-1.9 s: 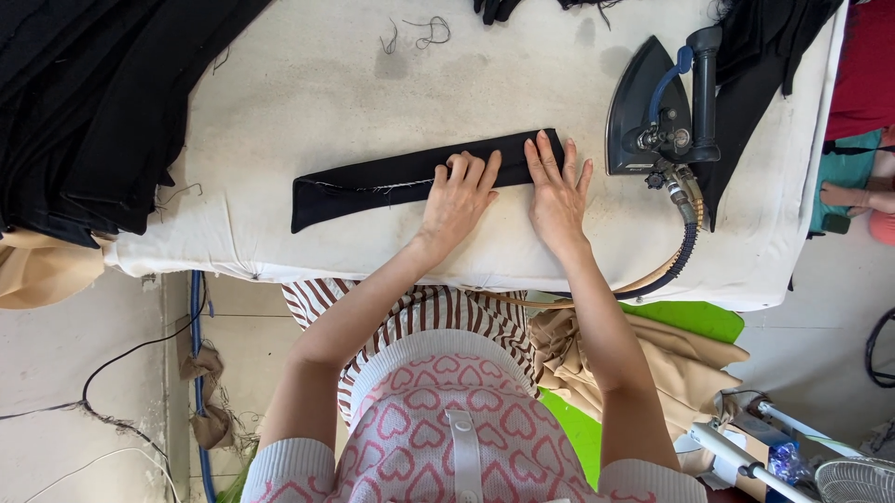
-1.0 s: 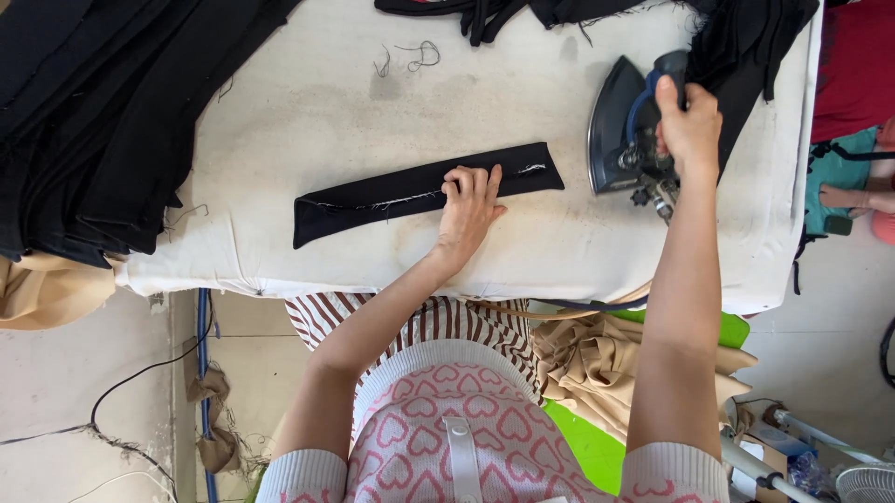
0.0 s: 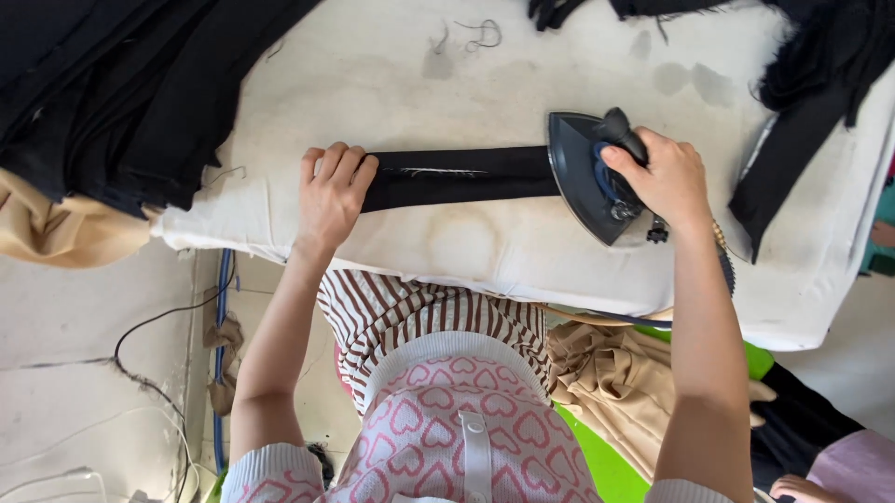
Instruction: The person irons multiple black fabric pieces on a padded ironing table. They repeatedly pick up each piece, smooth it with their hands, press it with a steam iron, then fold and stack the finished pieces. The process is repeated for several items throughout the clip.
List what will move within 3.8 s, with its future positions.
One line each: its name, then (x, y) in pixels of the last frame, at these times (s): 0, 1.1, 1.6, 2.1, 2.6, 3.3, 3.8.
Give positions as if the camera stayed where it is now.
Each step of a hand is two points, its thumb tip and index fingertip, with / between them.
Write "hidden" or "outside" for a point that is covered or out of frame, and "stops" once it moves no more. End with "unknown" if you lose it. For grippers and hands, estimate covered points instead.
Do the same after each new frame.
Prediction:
steam iron: (598, 172) (553, 175) (467, 172) (365, 161) (368, 162) (449, 168) (608, 157)
black fabric piece: (454, 176) (439, 176) (413, 181) (488, 168) stops
left hand: (361, 158)/(374, 161) (337, 189)/(350, 183) (331, 194)/(348, 187) (262, 247)/(294, 242) (227, 260)/(254, 253) (255, 263)/(275, 256) (311, 197)/(314, 179)
right hand: (603, 147)/(631, 164) (556, 162)/(586, 163) (456, 171)/(492, 162) (342, 177)/(382, 154) (342, 173)/(390, 159) (444, 152)/(486, 157) (627, 121)/(652, 154)

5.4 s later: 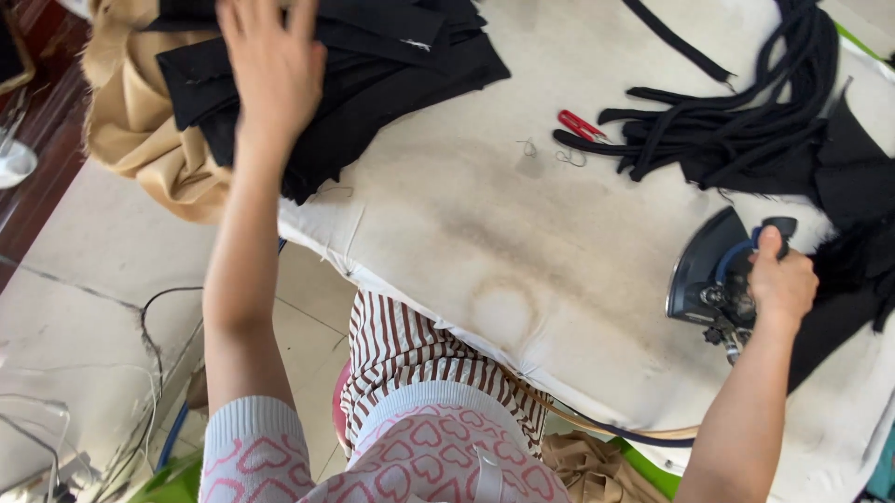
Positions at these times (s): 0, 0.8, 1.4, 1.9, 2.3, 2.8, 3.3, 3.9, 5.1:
steam iron: (720, 272) (739, 278) (739, 278) (739, 278) (739, 278) (721, 274) (735, 278) (643, 239) (512, 227)
black fabric piece: (832, 321) (825, 326) (891, 363) (674, 423) (600, 262) (551, 242) (556, 240) (541, 237) (541, 237)
right hand: (771, 231)/(754, 260) (801, 295)/(841, 303) outside (705, 454)/(718, 430) (771, 247)/(800, 226) (756, 266)/(759, 282) (774, 281)/(766, 297) (659, 209)/(674, 241) (500, 220)/(533, 230)

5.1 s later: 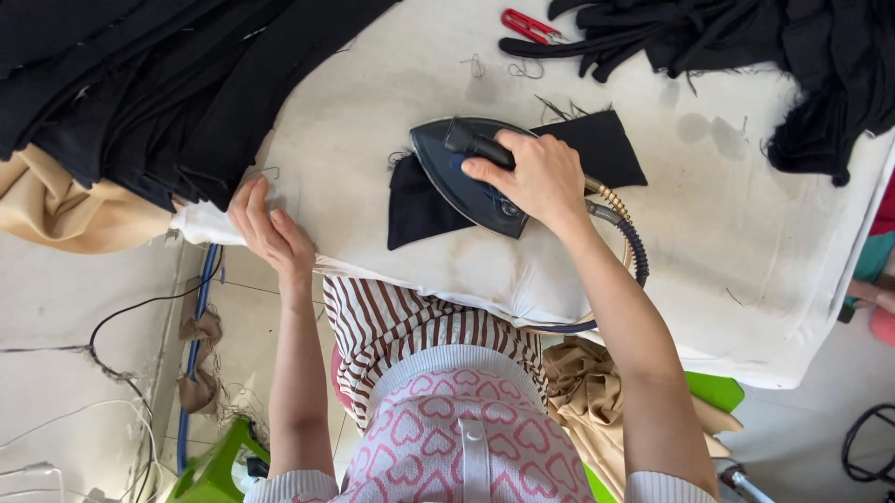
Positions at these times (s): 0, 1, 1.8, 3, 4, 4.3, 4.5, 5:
steam iron: (478, 170) (550, 211) (720, 187) stops
black fabric piece: (515, 170) (515, 170) (533, 176) (517, 177) (472, 184) (484, 186) (480, 189) (478, 193)
left hand: (272, 216)/(265, 180) (295, 221)/(312, 217) (411, 204)/(421, 200) (399, 198)/(422, 189) (410, 162)/(392, 137) (487, 185)/(505, 168) (485, 206)/(499, 185) (503, 222)/(501, 187)
right hand: (463, 167)/(502, 169) (552, 215)/(580, 208) (778, 152)/(776, 180) (791, 154)/(804, 164) (543, 150)/(547, 158) (545, 166)/(545, 169) (561, 174)/(553, 172) (567, 190)/(559, 184)

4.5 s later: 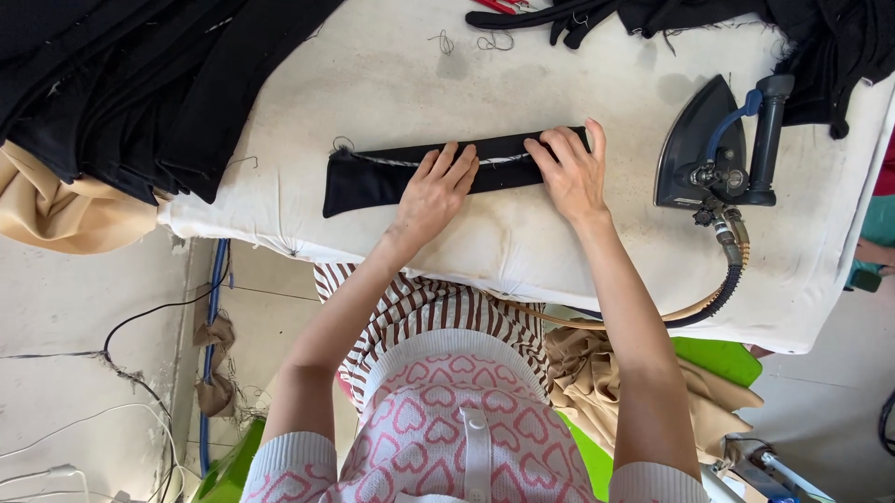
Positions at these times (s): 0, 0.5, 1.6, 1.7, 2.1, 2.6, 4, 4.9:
steam iron: (710, 147) (710, 147) (710, 147) (710, 147) (710, 147) (708, 144) (528, 156) (461, 159)
black fabric piece: (461, 168) (461, 172) (453, 172) (452, 171) (454, 170) (459, 169) (441, 162) (392, 164)
left hand: (465, 184)/(476, 160) (485, 197)/(479, 163) (529, 194)/(519, 150) (534, 191)/(526, 149) (542, 195)/(545, 150) (542, 194)/(546, 145) (349, 161)/(354, 164) (327, 191)/(337, 182)
right hand: (538, 145)/(530, 144) (546, 161)/(537, 155) (556, 175)/(548, 161) (557, 174)/(551, 160) (571, 166)/(576, 149) (753, 102)/(758, 116) (524, 141)/(557, 141) (452, 153)/(478, 143)

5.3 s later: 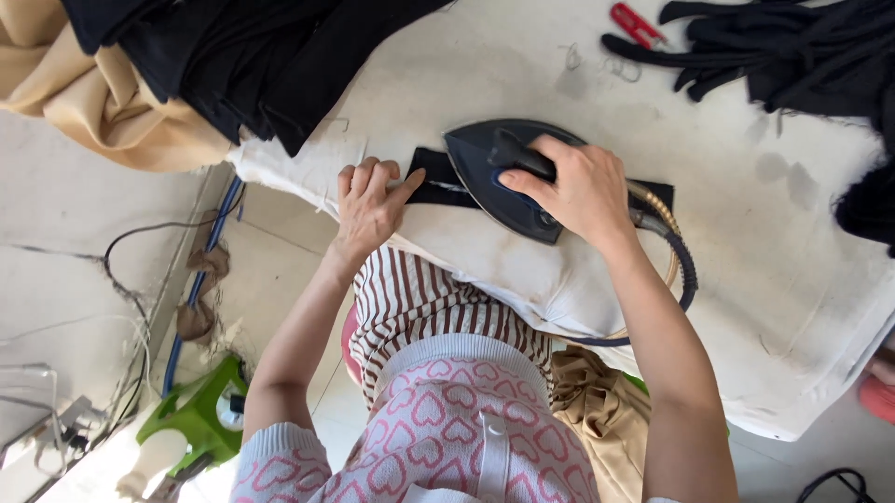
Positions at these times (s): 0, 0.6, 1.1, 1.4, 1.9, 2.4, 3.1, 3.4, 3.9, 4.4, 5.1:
steam iron: (515, 173) (462, 139) (457, 147) (463, 160) (628, 213) (787, 230) (771, 240) (771, 240) (804, 249) (870, 268) (870, 268)
black fabric piece: (461, 182) (572, 182) (572, 182) (572, 182) (572, 182) (568, 199) outside outside stops
left hand: (387, 184)/(421, 178) (297, 238)/(330, 223) (304, 239)/(323, 221) (314, 244)/(332, 226) (339, 243)/(361, 225) (451, 174)/(440, 161) outside outside (510, 174)/(512, 127) (515, 176)/(517, 129) (547, 235)/(564, 174)
right hand: (504, 175)/(533, 163) (447, 153)/(491, 150) (432, 160)/(472, 148) (430, 153)/(473, 138) (618, 191)/(643, 202) (834, 183)/(795, 211) (815, 182)/(794, 207) (816, 181)/(799, 209) (812, 183)/(797, 205) (855, 215)/(852, 209) outside

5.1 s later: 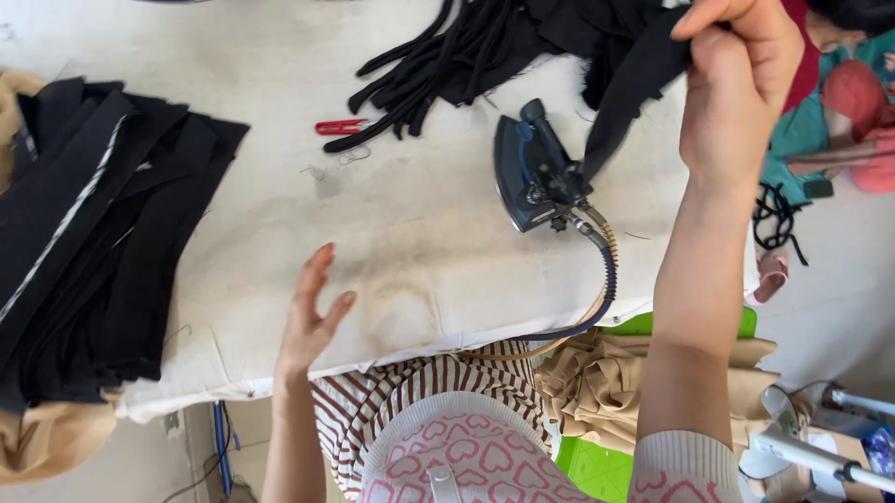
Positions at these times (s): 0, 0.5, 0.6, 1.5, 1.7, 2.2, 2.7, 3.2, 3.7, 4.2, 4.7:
steam iron: (536, 170) (536, 170) (526, 172) (469, 182) (423, 187) (364, 238) (331, 300) (521, 160) (523, 175) (520, 166) (520, 166)
black fabric piece: (636, 81) (473, 251) (464, 212) (369, 238) (363, 251) (347, 256) (347, 256) (363, 239) (361, 244) (350, 264) (346, 263)
left hand: (352, 293)/(332, 247) (375, 307)/(329, 246) (369, 297)/(340, 253) (305, 305)/(289, 289) (287, 318)/(280, 306) (243, 319)/(232, 317) (196, 358)/(192, 357) (328, 355)/(316, 330) (307, 323)/(304, 318) (283, 322)/(287, 317) (278, 333)/(280, 330)
right hand: (697, 44)/(684, 32) (572, 162)/(557, 160) (563, 97)/(540, 76) (463, 159)/(474, 153) (396, 157)/(429, 156) (342, 239)/(353, 217) (294, 334)/(322, 303) (518, 112)/(546, 122) (492, 151)/(498, 133) (357, 307)/(337, 280) (341, 334)/(328, 294)

